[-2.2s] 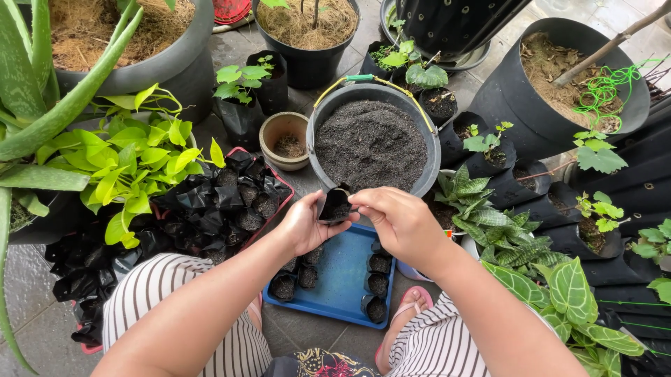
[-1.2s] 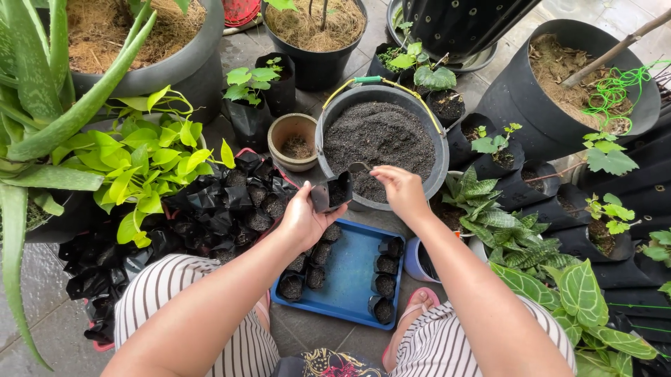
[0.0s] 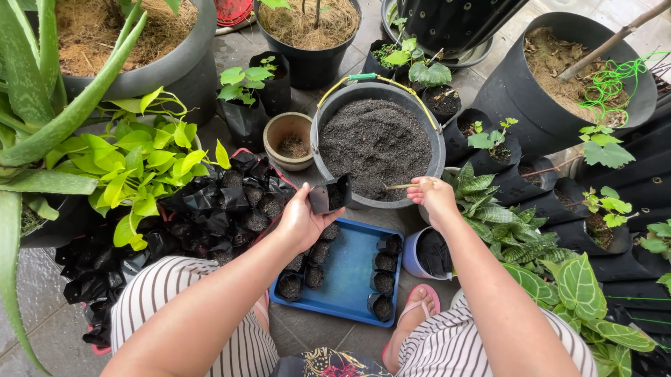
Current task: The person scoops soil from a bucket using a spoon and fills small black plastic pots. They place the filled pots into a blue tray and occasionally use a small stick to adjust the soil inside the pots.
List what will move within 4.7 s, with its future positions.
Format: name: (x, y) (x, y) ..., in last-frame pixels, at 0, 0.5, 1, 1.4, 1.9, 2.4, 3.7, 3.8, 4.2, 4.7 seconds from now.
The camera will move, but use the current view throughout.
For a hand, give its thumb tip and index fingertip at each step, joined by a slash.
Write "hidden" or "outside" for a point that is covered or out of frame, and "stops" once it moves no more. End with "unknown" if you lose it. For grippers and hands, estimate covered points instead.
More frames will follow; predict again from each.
metal spoon: (401, 186) (420, 189) (420, 189) (418, 166) (393, 181) (353, 194) (398, 147) (403, 148) (398, 181) (388, 188)
left hand: (306, 183)/(318, 192) (307, 183)/(318, 193) (307, 182)/(317, 193) (307, 183)/(320, 190) (308, 185)/(324, 191) (312, 188)/(333, 193) (294, 183)/(314, 186) stops
right hand: (426, 179)/(414, 180) (448, 190)/(439, 186) (453, 188)/(441, 186) (463, 155)/(445, 158) (437, 151)/(421, 159) (362, 194)/(358, 194) (419, 147)/(410, 150) (423, 143)/(415, 147) (405, 174)/(401, 177) (407, 180)/(395, 182)

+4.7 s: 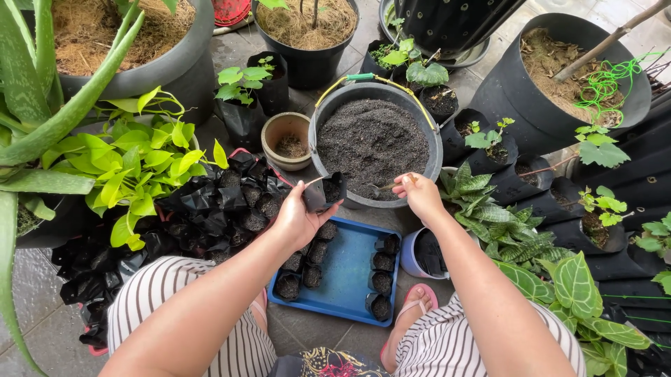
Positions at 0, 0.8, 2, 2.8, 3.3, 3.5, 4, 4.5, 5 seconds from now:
metal spoon: (387, 187) (414, 191) (388, 183) (367, 212) (346, 222) (365, 203) (394, 173) (376, 184) (393, 189)
small black plastic polybag pot: (324, 193) (326, 195) (331, 202) (337, 214) (331, 224) (329, 219) (332, 223) (326, 220) (324, 214)
left hand: (302, 181)/(313, 187) (305, 183)/(316, 188) (313, 190)/(334, 186) (325, 194)/(350, 198) (320, 197)/(346, 202) (314, 198)/(337, 198) (321, 200)/(346, 200) (312, 198)/(336, 197) (310, 195)/(333, 192)
right hand: (406, 179)/(394, 182) (446, 188)/(433, 187) (426, 153)/(409, 164) (376, 241)/(370, 232) (347, 243)/(353, 241) (374, 222)/(375, 225) (408, 161)/(402, 166) (385, 181)/(376, 182) (421, 182)/(407, 183)

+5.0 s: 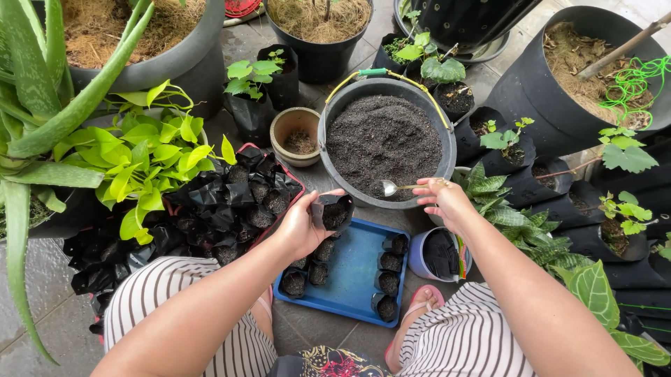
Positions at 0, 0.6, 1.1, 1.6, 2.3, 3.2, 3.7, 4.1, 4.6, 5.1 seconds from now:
metal spoon: (404, 187) (418, 184) (379, 199) (360, 226) (363, 218) (362, 209) (356, 222) (359, 214) (365, 201) (361, 212)
small black plastic polybag pot: (331, 212) (337, 208) (348, 209) (342, 214) (342, 218) (341, 218) (340, 219) (341, 215) stops
left hand: (318, 192)/(342, 190) (317, 194)/(337, 191) (330, 190)/(353, 195) (328, 189)/(351, 203) (326, 193)/(352, 207) (330, 198)/(346, 201) (329, 200)/(347, 201) (328, 196)/(349, 200) (324, 197)/(341, 193) (325, 193)/(347, 190)
right hand: (432, 181)/(418, 181) (457, 166)/(437, 172) (396, 189)/(385, 196) (367, 249)/(362, 239) (373, 236)/(362, 238) (370, 231)/(353, 226) (365, 249)/(347, 246) (371, 234)/(350, 230) (373, 221)/(366, 221) (377, 242)/(356, 238)

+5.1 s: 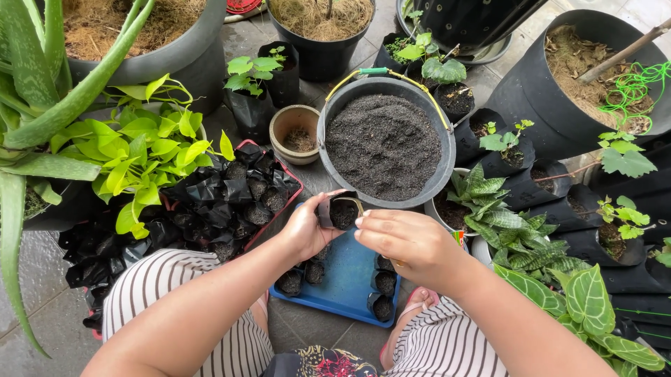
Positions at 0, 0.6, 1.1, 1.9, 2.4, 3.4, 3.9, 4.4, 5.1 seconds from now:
metal spoon: (360, 210) (353, 226) (371, 193) (355, 199) (353, 209) (395, 206) (382, 205) (357, 198) (360, 206)
left hand: (324, 192)/(346, 189) (327, 196)/(348, 193) (319, 195)/(336, 189) (324, 198)/(339, 194) (327, 195)/(345, 193) (312, 187)/(330, 181) (327, 191)/(346, 188) (325, 189)/(348, 197) (322, 184)/(341, 196)
right hand: (375, 242)/(354, 237) (367, 245)/(347, 247) (372, 210)/(362, 205) (362, 218)/(338, 217) (356, 239)/(342, 232) (380, 200)/(389, 199) (368, 203)/(376, 202) (366, 218)/(352, 209) (369, 219)/(351, 212)

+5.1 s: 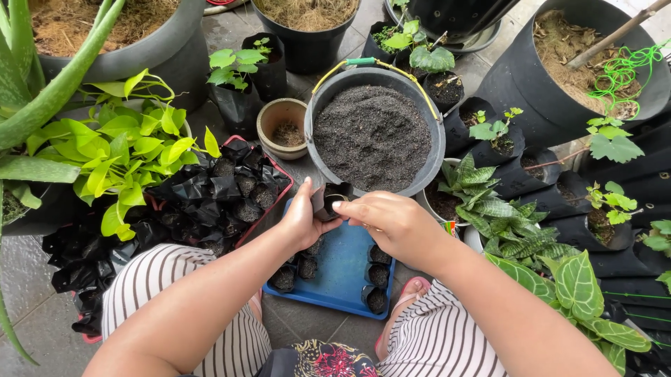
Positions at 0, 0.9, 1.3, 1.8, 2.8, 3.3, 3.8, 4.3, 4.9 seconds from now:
metal spoon: (344, 199) (382, 186) (382, 190) hidden hidden (375, 197) stops
small black plastic polybag pot: (331, 201) (325, 188) (319, 185) (324, 196) (315, 218) (306, 228) (305, 218) (308, 215) (302, 223)
left hand: (309, 177)/(330, 189) (306, 179)/(321, 184) (297, 175)/(313, 180) (307, 180)/(322, 189) (309, 204)/(310, 197) (298, 211)/(302, 215) (294, 209)/(300, 213) (300, 210)/(300, 209) (290, 219)/(294, 216)
right hand: (354, 212)/(336, 206) (388, 184)/(379, 182) (386, 192)/(380, 189) (339, 202)/(336, 194) (328, 224)/(334, 219) (322, 228)/(319, 231) (315, 221)/(315, 222) (318, 215)/(318, 215) (311, 220)/(307, 224)

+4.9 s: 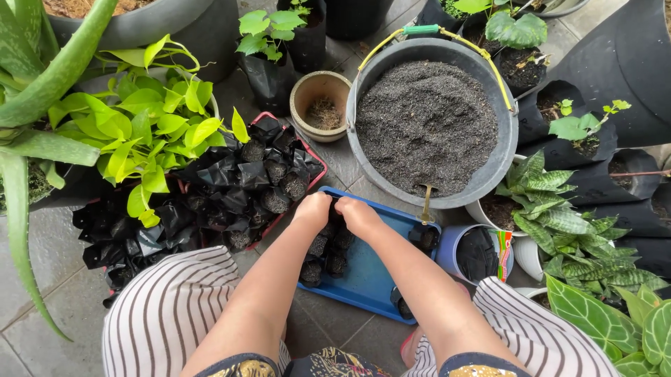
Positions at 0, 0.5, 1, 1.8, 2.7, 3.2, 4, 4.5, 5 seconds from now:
small black plastic polybag pot: (334, 217) (346, 221) (356, 221) hidden hidden hidden hidden hidden hidden
flat black plastic polybag: hidden hidden hidden (473, 260) (399, 264) (411, 269) (424, 258) (421, 259) (415, 259)
left hand: (321, 209)/(324, 205) (317, 206)/(325, 202) (357, 233)/(350, 236) (372, 295)/(375, 280) (389, 251)/(396, 210) (411, 265)/(402, 234) (393, 278)/(411, 249) (401, 255)/(397, 250) (389, 271)/(379, 268)
right hand: (344, 213)/(339, 217) (365, 228)/(353, 229) (458, 238)/(452, 237) (482, 242)/(470, 239) (416, 295)/(415, 260) (415, 258)/(410, 241) (431, 229)/(432, 228) (428, 228)/(427, 228) (429, 223)/(425, 224)

